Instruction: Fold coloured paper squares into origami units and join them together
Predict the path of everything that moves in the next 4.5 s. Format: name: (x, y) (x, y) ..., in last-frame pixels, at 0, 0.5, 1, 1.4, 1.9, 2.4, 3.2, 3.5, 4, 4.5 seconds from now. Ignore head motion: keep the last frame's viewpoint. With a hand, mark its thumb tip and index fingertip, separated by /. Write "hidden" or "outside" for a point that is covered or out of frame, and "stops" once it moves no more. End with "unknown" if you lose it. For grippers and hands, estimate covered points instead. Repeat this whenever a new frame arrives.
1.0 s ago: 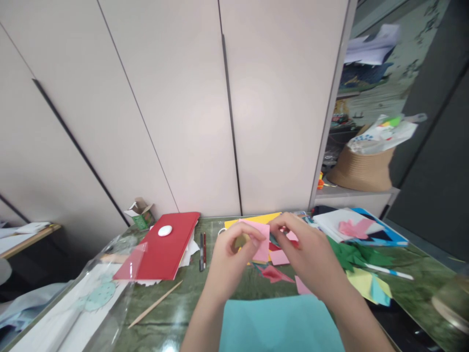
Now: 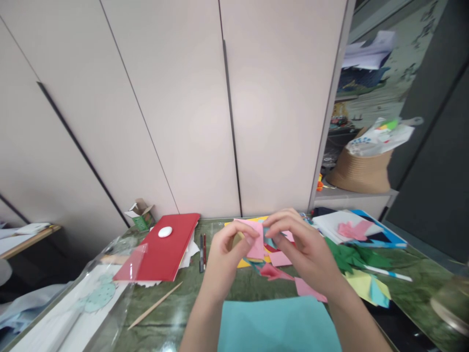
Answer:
pink, blue and yellow origami assembly: (261, 245) (256, 240) (252, 248) (256, 246) (260, 247) (263, 254) (264, 254) (264, 257) stops
left hand: (253, 235)/(256, 240) (254, 235)/(246, 213) (243, 231)/(237, 223) (243, 233)/(249, 231) (242, 233)/(252, 226) (250, 240)/(261, 235) (257, 243)/(268, 240) (255, 242)/(266, 238) (257, 244)/(269, 239) (257, 245)/(262, 229)
right hand: (276, 234)/(268, 241) (276, 236)/(264, 240) (277, 236)/(264, 240) (274, 237)/(268, 248) (283, 230)/(277, 239) (279, 237)/(274, 245) (277, 247)/(269, 256) (279, 248)/(268, 260) (277, 248)/(266, 260) (275, 250)/(266, 260)

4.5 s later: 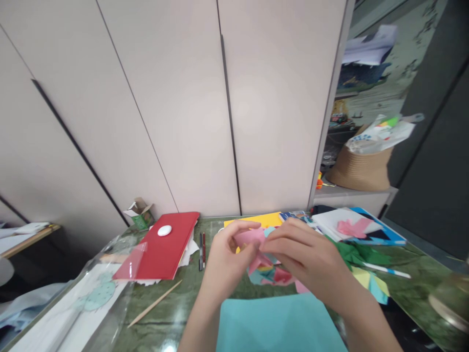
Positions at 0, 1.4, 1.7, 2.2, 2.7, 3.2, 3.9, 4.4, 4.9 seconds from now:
pink, blue and yellow origami assembly: (263, 257) (261, 264) (261, 266) (261, 273) (261, 275) (260, 276) (259, 257) (254, 244) (253, 242)
left hand: (255, 243)/(261, 227) (261, 238)/(262, 233) (262, 237)/(263, 234) (263, 239)/(264, 235) (265, 239)/(265, 236) (266, 239)/(265, 237) (257, 233)/(252, 225) (250, 232)/(246, 222) (251, 232)/(245, 218)
right hand: (273, 248)/(265, 259) (269, 253)/(261, 263) (269, 252)/(265, 267) (267, 254)/(261, 267) (268, 255)/(260, 268) (269, 254)/(262, 268) (260, 241)/(264, 222) (254, 238)/(262, 205) (263, 236)/(263, 206)

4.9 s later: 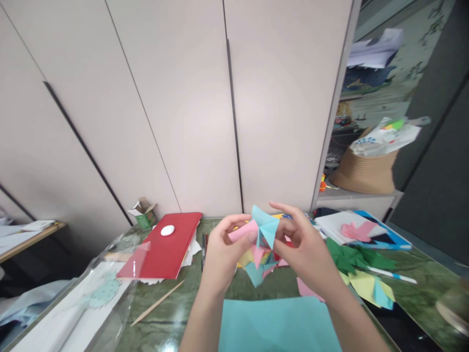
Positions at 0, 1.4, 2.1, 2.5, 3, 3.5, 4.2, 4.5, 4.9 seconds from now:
pink, blue and yellow origami assembly: (258, 242) (256, 230) (254, 230) (257, 237) (259, 242) (254, 238) (254, 240) (255, 246) (254, 236)
left hand: (256, 232)/(250, 219) (260, 233)/(250, 213) (256, 226)/(248, 214) (255, 224)/(252, 218) (252, 221)/(247, 220) (243, 220)/(237, 228) (252, 225)/(248, 236) (249, 224)/(247, 238) (246, 221)/(238, 219)
right hand: (268, 237)/(268, 207) (272, 225)/(272, 202) (262, 232)/(265, 205) (269, 228)/(264, 221) (271, 234)/(263, 232) (272, 235)/(265, 232) (269, 238)/(262, 239) (268, 236)/(262, 237) (271, 233)/(263, 234)

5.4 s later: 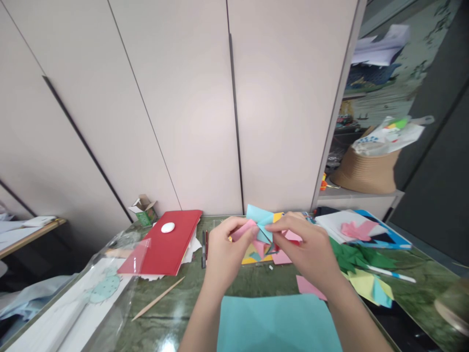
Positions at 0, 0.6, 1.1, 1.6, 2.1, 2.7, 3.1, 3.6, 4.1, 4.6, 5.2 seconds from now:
left hand: (254, 227)/(255, 228) (257, 223)/(255, 225) (255, 222)/(253, 223) (267, 236)/(255, 210) (258, 227)/(249, 218) (258, 224)/(252, 215) (260, 224)/(253, 215) (263, 227)/(257, 218) (261, 224)/(253, 216) (257, 225)/(249, 213) (266, 231)/(257, 213)
right hand: (274, 231)/(266, 235) (276, 229)/(268, 233) (269, 233)/(267, 229) (275, 229)/(275, 207) (271, 230)/(266, 210) (269, 225)/(264, 216) (273, 228)/(274, 238) (277, 232)/(284, 246) (275, 229)/(282, 243) (267, 230)/(275, 242) (277, 225)/(278, 234)

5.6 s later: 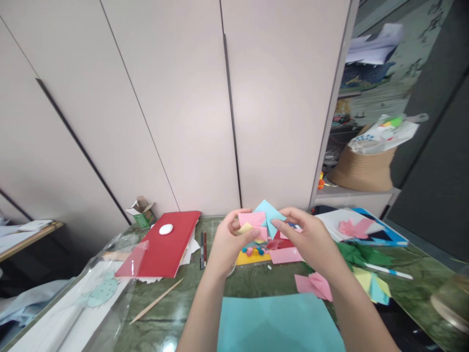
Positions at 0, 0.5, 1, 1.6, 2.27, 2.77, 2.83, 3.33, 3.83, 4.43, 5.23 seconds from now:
pink, blue and yellow origami assembly: (260, 224) (259, 231) (261, 234) (262, 219) (260, 230) (239, 219) (233, 217) (225, 218) (248, 252) (272, 286) (258, 250)
thin roll of white tape: (229, 266) (229, 266) (229, 266) (229, 266) (229, 266) (229, 266) (229, 266) (229, 266) (242, 253) (257, 238) (246, 224)
left hand: (260, 229)/(253, 214) (259, 227)/(256, 216) (260, 232)/(260, 222) (244, 220)/(242, 211) (257, 235)/(249, 204) (241, 221)/(239, 218) (235, 217)/(232, 214) (219, 212)/(210, 201) (245, 241)/(240, 245) (272, 281)/(264, 286) (256, 248)/(261, 253)
right hand: (275, 221)/(273, 225) (270, 226)/(265, 213) (274, 228)/(269, 215) (272, 226)/(267, 220) (271, 228)/(264, 212) (268, 218)/(265, 207) (266, 218)/(264, 208) (242, 251)/(237, 252) (248, 234)/(246, 233) (272, 232)/(257, 228) (274, 226)/(263, 222)

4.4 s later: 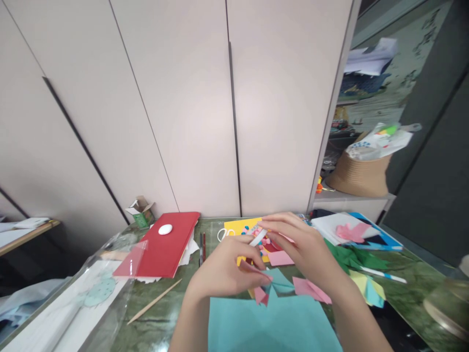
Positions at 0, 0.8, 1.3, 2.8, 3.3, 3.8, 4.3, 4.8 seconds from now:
pink, blue and yellow origami assembly: (273, 285) (259, 251) hidden (288, 280) (237, 225) (252, 236) (257, 234) (261, 244)
thin roll of white tape: (258, 239) (247, 225) (247, 224) (267, 236) (282, 219) (291, 270) stops
left hand: (272, 280)/(264, 285) (256, 248)/(261, 253) (258, 245)/(260, 249) (281, 271)/(278, 274) (229, 218)/(227, 224) (249, 224)/(247, 231) (256, 227)/(253, 229) (258, 228)/(253, 227)
right hand: (273, 233)/(258, 229) (274, 227)/(264, 223) (266, 231)/(264, 234) (279, 233)/(274, 207) (289, 222)/(281, 204) (278, 223)/(276, 198) (270, 235)/(269, 203) (271, 230)/(271, 201)

